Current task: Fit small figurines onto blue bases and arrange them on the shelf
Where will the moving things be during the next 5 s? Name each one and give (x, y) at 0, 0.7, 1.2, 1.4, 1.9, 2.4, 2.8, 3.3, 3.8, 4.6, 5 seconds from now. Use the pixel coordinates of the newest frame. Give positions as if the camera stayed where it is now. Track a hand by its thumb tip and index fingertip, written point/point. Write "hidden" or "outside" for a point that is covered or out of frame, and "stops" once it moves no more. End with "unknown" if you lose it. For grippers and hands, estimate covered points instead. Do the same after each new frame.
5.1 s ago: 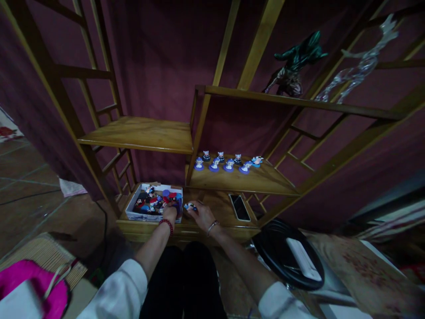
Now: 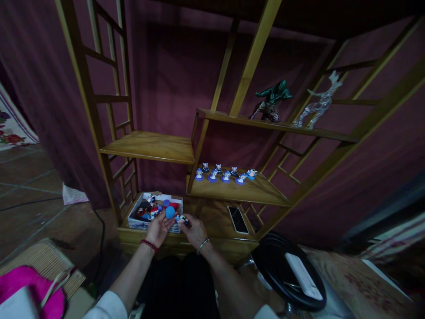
black-and-white cow figurine: (184, 220) (188, 220) (191, 221) (193, 221) (196, 218) (198, 216) (198, 216) (199, 218) (200, 219) (200, 222) (200, 225)
round blue base: (170, 212) (175, 222) (181, 227) (183, 227) (188, 228) (190, 227) (190, 227) (192, 227) (193, 228) (195, 232) (196, 237)
left hand: (167, 212)/(171, 211) (179, 226)/(176, 215) (184, 233)/(182, 215) (186, 233)/(184, 216) (188, 233)/(187, 217) (191, 232)/(188, 217) (190, 231)/(188, 215) (191, 231)/(190, 217) (192, 231)/(193, 219) (194, 234)/(195, 225) (193, 235)/(197, 233)
right hand: (180, 223)/(178, 218) (184, 223)/(183, 217) (188, 226)/(187, 219) (190, 225)/(189, 219) (194, 223)/(192, 217) (198, 221)/(195, 216) (197, 222)/(195, 216) (198, 223)/(196, 214) (200, 225)/(197, 215) (199, 229)/(196, 219) (201, 233)/(195, 222)

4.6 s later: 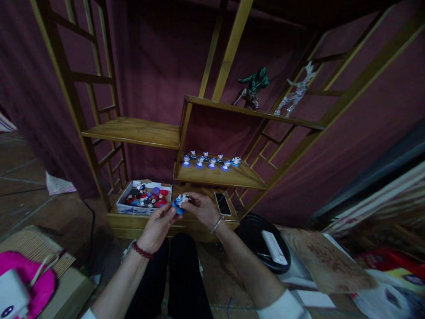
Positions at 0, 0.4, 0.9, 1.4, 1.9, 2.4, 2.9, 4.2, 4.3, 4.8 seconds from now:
black-and-white cow figurine: (183, 199) (183, 202) (183, 204) (181, 201) (182, 198) (183, 200) (184, 201) (205, 196) (207, 195) (228, 194)
round blue base: (178, 208) (179, 212) (180, 213) (178, 209) (178, 205) (179, 207) (180, 209) (202, 200) (203, 200) (226, 198)
left hand: (177, 209)/(179, 202) (176, 210)/(180, 209) (175, 211)/(179, 210) (176, 209)/(178, 207) (177, 207)/(177, 200) (178, 208)/(178, 205) (178, 209)/(179, 204) (201, 204)/(199, 196) (202, 204)/(200, 195) (226, 200)/(222, 195)
right hand: (182, 205)/(180, 197) (183, 208)/(179, 199) (183, 210)/(178, 203) (180, 207)/(179, 199) (181, 203)/(182, 197) (181, 205)/(181, 199) (182, 206)/(181, 197) (203, 206)/(203, 195) (204, 206)/(204, 195) (226, 201)/(226, 191)

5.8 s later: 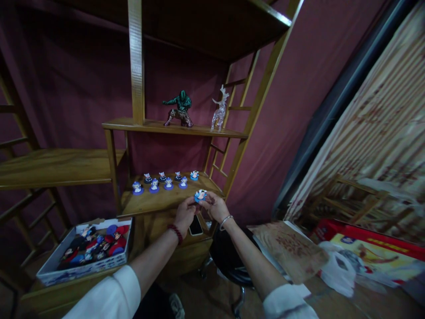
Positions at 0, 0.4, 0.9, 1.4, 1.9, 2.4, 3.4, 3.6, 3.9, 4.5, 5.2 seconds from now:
black-and-white cow figurine: (201, 194) (204, 189) (204, 185) (203, 182) stops
round blue base: (200, 199) (202, 193) (202, 188) (202, 184) (199, 183) stops
left hand: (198, 208)/(203, 199) (197, 203)/(201, 193) (200, 198)/(205, 190) (200, 195)/(204, 190) (200, 195)/(202, 190) (200, 194)/(201, 189) (201, 194)/(201, 188) stops
right hand: (199, 202)/(200, 194) (201, 196)/(202, 189) (201, 191)/(202, 185) (201, 187)/(202, 181) stops

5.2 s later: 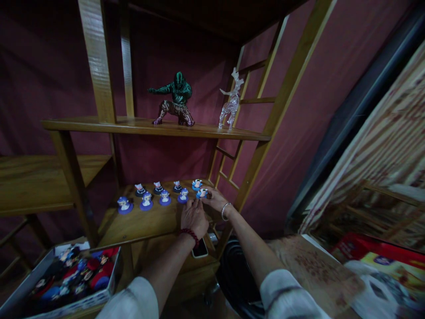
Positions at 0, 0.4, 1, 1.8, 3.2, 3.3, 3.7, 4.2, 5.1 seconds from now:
right hand: (201, 199)/(199, 189) (201, 199)/(199, 188) (201, 200)/(200, 189) (202, 200)/(201, 190) (215, 195)/(211, 187) (215, 194)/(211, 188) (213, 195)/(206, 187) (211, 196)/(202, 186) (210, 195)/(202, 186)

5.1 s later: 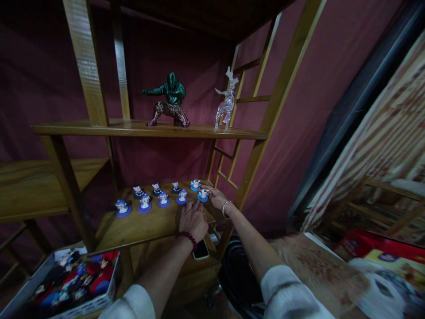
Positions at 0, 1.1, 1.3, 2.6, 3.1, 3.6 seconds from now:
left hand: (204, 214)/(205, 204) (201, 222)/(205, 215) (199, 226)/(205, 219) (183, 263)/(195, 251) (167, 279)/(178, 267) (136, 295)/(146, 290)
right hand: (209, 196)/(201, 186) (215, 203)/(210, 197) (214, 206)/(209, 200) (191, 231)/(182, 224) (179, 245)/(168, 236) (143, 279)/(128, 271)

